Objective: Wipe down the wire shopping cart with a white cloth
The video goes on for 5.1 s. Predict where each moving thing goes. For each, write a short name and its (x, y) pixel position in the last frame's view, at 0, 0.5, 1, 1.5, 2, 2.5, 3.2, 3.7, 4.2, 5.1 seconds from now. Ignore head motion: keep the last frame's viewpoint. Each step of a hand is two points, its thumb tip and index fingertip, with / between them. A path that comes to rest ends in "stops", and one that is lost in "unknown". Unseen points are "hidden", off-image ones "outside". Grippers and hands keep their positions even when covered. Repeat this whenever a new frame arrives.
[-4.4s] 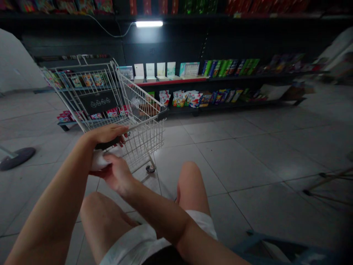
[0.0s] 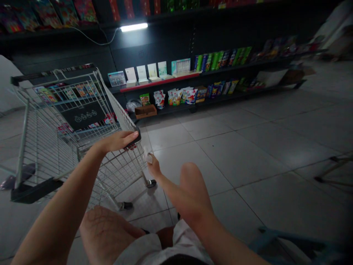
wire shopping cart: hidden (78, 144) (81, 140) (79, 141) (81, 148) (102, 130) (117, 126) (124, 125) (127, 127) (118, 132)
white cloth: (147, 158) (150, 156) (113, 116) (119, 123) (119, 119) (130, 152) (123, 177) (130, 175) (137, 174) (127, 121)
right hand: (146, 157)/(145, 153) (149, 145)/(151, 141) (122, 115)/(120, 117) (124, 120)/(121, 121) (120, 129)/(119, 120) (128, 160)/(127, 148) (122, 183)/(119, 175) unknown

